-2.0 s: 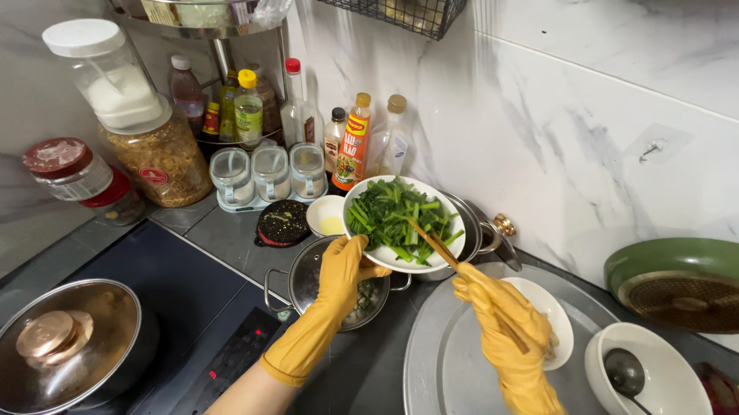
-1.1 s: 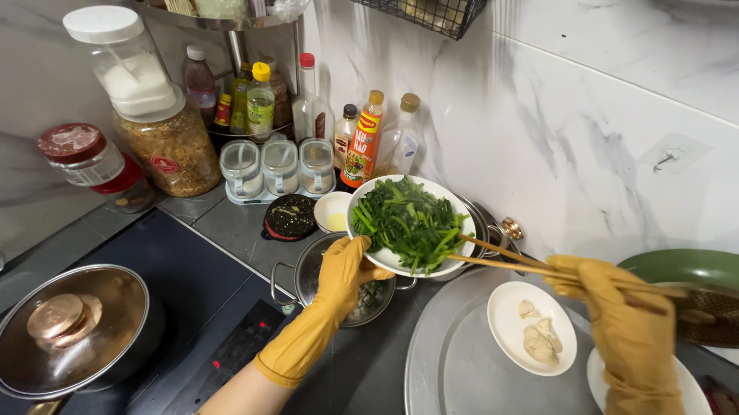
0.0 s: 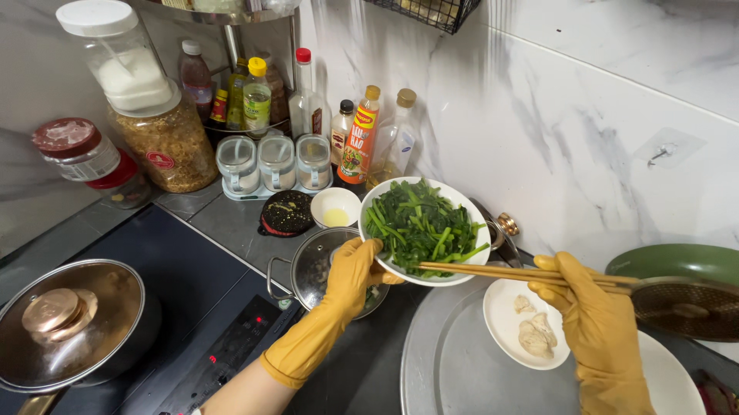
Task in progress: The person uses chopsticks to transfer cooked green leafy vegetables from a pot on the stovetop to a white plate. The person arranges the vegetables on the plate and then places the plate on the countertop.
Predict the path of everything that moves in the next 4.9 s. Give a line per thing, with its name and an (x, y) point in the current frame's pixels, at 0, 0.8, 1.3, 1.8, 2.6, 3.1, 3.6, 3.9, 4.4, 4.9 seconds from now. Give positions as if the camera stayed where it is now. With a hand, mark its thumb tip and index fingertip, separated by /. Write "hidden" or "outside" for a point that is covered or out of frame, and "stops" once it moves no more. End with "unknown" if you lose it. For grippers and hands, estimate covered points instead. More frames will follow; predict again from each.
white plate of cooked greens: (424, 231) (419, 234) (422, 250) (427, 261) (426, 258) (399, 238) (389, 239) (391, 243) (385, 240) (358, 227)
pair of wooden chopsticks: (531, 274) (552, 292) (544, 301) (536, 312) (546, 337) (459, 352) (538, 321) (596, 299) (499, 235) (457, 213)
left hand: (378, 248)/(384, 248) (377, 255)/(384, 254) (373, 264)/(377, 265) (380, 276)/(386, 274) (371, 275)/(380, 272) (349, 260)/(359, 256) (342, 261)/(347, 259) (339, 267)/(348, 266) (334, 264)/(343, 261) (310, 256)/(318, 257)
right hand: (563, 258)/(548, 259) (579, 281)/(564, 276) (611, 317)/(616, 296) (491, 273)/(494, 264) (518, 280)/(504, 275) (414, 357)/(410, 352) (452, 345)/(442, 332) (578, 259)/(546, 275) (476, 226)/(475, 235) (448, 196)/(439, 209)

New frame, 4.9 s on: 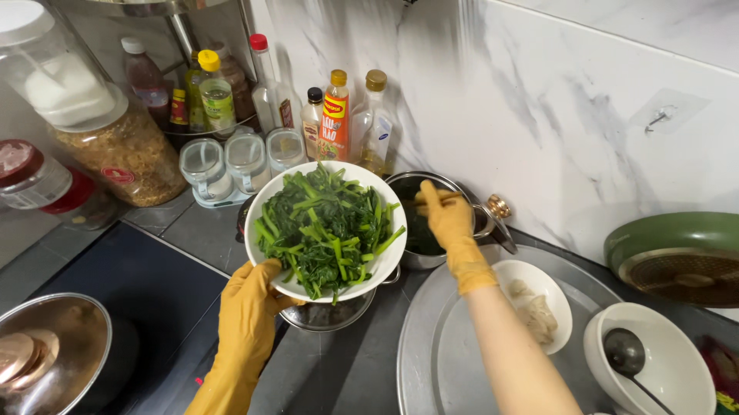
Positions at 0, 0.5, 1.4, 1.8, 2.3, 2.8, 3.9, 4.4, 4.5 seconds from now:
white plate of cooked greens: (326, 231) (314, 231) (317, 231) (322, 233) (320, 233) (333, 228) (345, 218) (327, 222) (327, 221)
pair of wooden chopsticks: (436, 201) (443, 195) (456, 213) (457, 229) (505, 215) (515, 220) (557, 234) (450, 214) (457, 220)
large clump of cooked greens: hidden (420, 226) (420, 226) (422, 224) (421, 189) (430, 189) hidden hidden hidden
left hand: (275, 268)/(285, 268) (264, 269)/(279, 267) (267, 266)/(280, 266) (272, 268)/(283, 269) (274, 267)/(284, 261) (287, 257)/(298, 249) (302, 248)/(311, 241) (285, 250)/(292, 246) (283, 250)/(290, 248)
right hand: (425, 184)/(418, 197) (431, 183)/(426, 194) (438, 204)/(434, 218) (436, 219)/(433, 230) (500, 192)/(484, 194) (519, 195)/(507, 195) (570, 213)/(543, 218) (427, 204)/(429, 215) (436, 211)/(439, 220)

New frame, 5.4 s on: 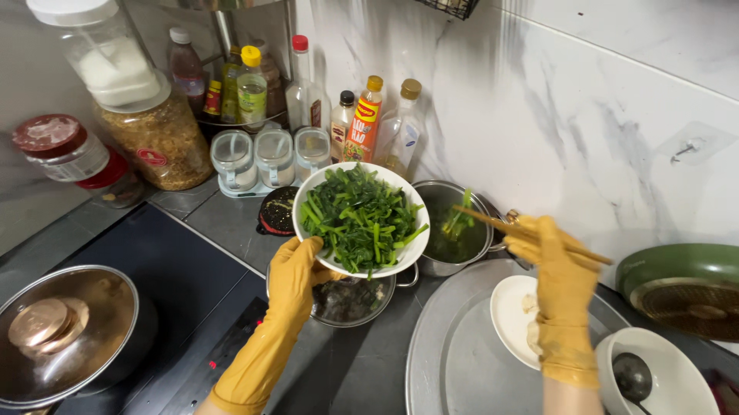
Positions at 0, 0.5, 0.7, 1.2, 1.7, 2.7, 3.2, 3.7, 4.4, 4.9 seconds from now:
white plate of cooked greens: (361, 219) (382, 229) (383, 228) (384, 227) (366, 221) (359, 228) (357, 225) (351, 225) (361, 226) (378, 232)
pair of wooden chopsticks: (531, 236) (498, 211) (542, 203) (519, 205) (483, 223) (485, 231) (481, 236) (493, 232) (551, 224) (526, 237)
left hand: (320, 242)/(324, 239) (334, 252)/(341, 247) (335, 254)/(339, 249) (337, 251)/(345, 246) (323, 244)/(327, 241) (318, 249)/(321, 244) (315, 249)/(319, 243) (313, 247)/(315, 242) (317, 253)/(326, 246) (331, 256)/(340, 251)
right hand: (523, 214)/(521, 219) (507, 191)/(483, 195) (553, 174)/(528, 183) (544, 182)/(515, 183) (484, 203)/(479, 211) (465, 211)/(463, 232) (453, 235)/(461, 242) (489, 215)/(483, 216) (565, 203)/(542, 202) (559, 223)/(527, 223)

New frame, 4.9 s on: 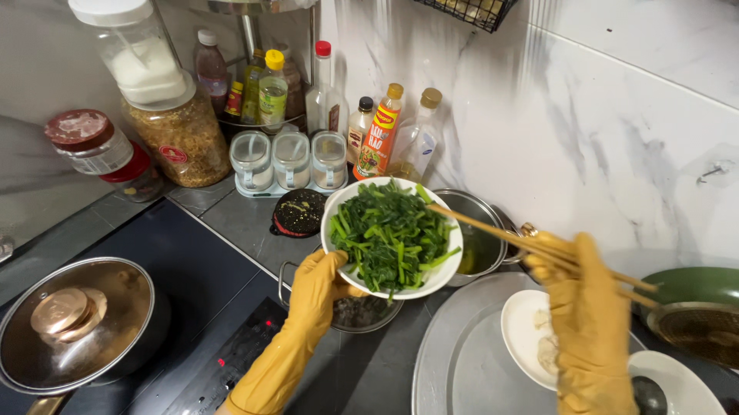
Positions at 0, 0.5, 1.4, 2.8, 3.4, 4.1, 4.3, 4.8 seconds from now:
white plate of cooked greens: (391, 237) (367, 228) (358, 227) (385, 237) (352, 225) (361, 231) (376, 234) (401, 243)
pair of wooden chopsticks: (543, 251) (491, 251) (488, 250) (577, 259) (493, 249) (528, 242) (556, 231) (518, 252)
left hand: (344, 259)/(353, 254) (325, 249)/(329, 245) (317, 248)/(322, 246) (340, 259)/(350, 254) (310, 247)/(315, 245) (320, 253)/(326, 250) (331, 256)/(340, 250) (351, 260)/(363, 255)
right hand: (578, 239)/(544, 237) (483, 233)/(472, 249) (489, 227)/(490, 230) (586, 241)/(564, 240) (468, 232)/(472, 237) (544, 226)/(531, 225) (586, 218)/(558, 212) (537, 243)/(509, 237)

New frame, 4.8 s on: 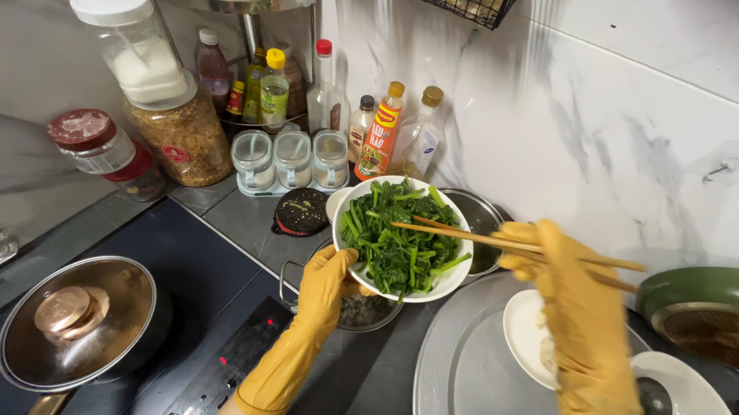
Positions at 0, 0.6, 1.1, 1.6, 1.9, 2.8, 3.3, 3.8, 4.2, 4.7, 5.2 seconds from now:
white plate of cooked greens: (403, 239) (391, 237) (396, 240) (398, 241) (397, 243) (397, 244) (400, 250) (409, 269) stops
pair of wooden chopsticks: (520, 247) (530, 245) (535, 244) (528, 276) (532, 283) (532, 283) (610, 276) (475, 214) (482, 214) (482, 215) (474, 216)
left hand: (353, 256)/(365, 250) (343, 257)/(352, 250) (344, 258)/(353, 251) (346, 258)/(356, 252) (346, 259)/(357, 252) (344, 264)/(357, 255) (346, 270)/(358, 262) (354, 288)/(367, 282) stops
right hand: (539, 237)/(511, 231) (544, 224)/(521, 227) (556, 222)/(536, 223) (527, 280)/(519, 266) (525, 265)/(516, 257) (539, 263)/(522, 258) (589, 234)/(554, 227) (446, 236)/(462, 237) (441, 223)/(447, 228) (438, 232)/(445, 212) (439, 235)/(446, 214)

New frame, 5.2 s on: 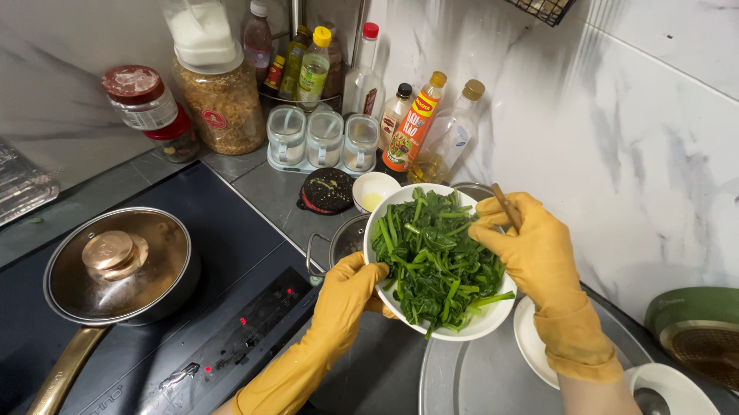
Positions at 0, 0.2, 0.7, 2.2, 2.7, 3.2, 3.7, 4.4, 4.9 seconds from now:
white plate of cooked greens: (440, 262) (440, 263) (441, 264) (444, 265) (446, 269) (446, 270) stops
pair of wooden chopsticks: (513, 217) (519, 216) (512, 217) (561, 263) (553, 267) (553, 290) (552, 283) (528, 224) (534, 226)
left hand: (383, 272)/(395, 270) (384, 274)/(395, 272) (384, 275)/(397, 272) (385, 276)/(398, 271) (386, 279)/(398, 273) (386, 280)/(398, 279) stops
right hand: (475, 231)/(483, 211) (474, 226)/(487, 208) (475, 230)/(486, 215) (500, 230)/(519, 222) (491, 239)/(510, 229) (529, 233)/(517, 228) (517, 238)/(508, 237) (481, 231)/(494, 220) (482, 235)/(499, 224)

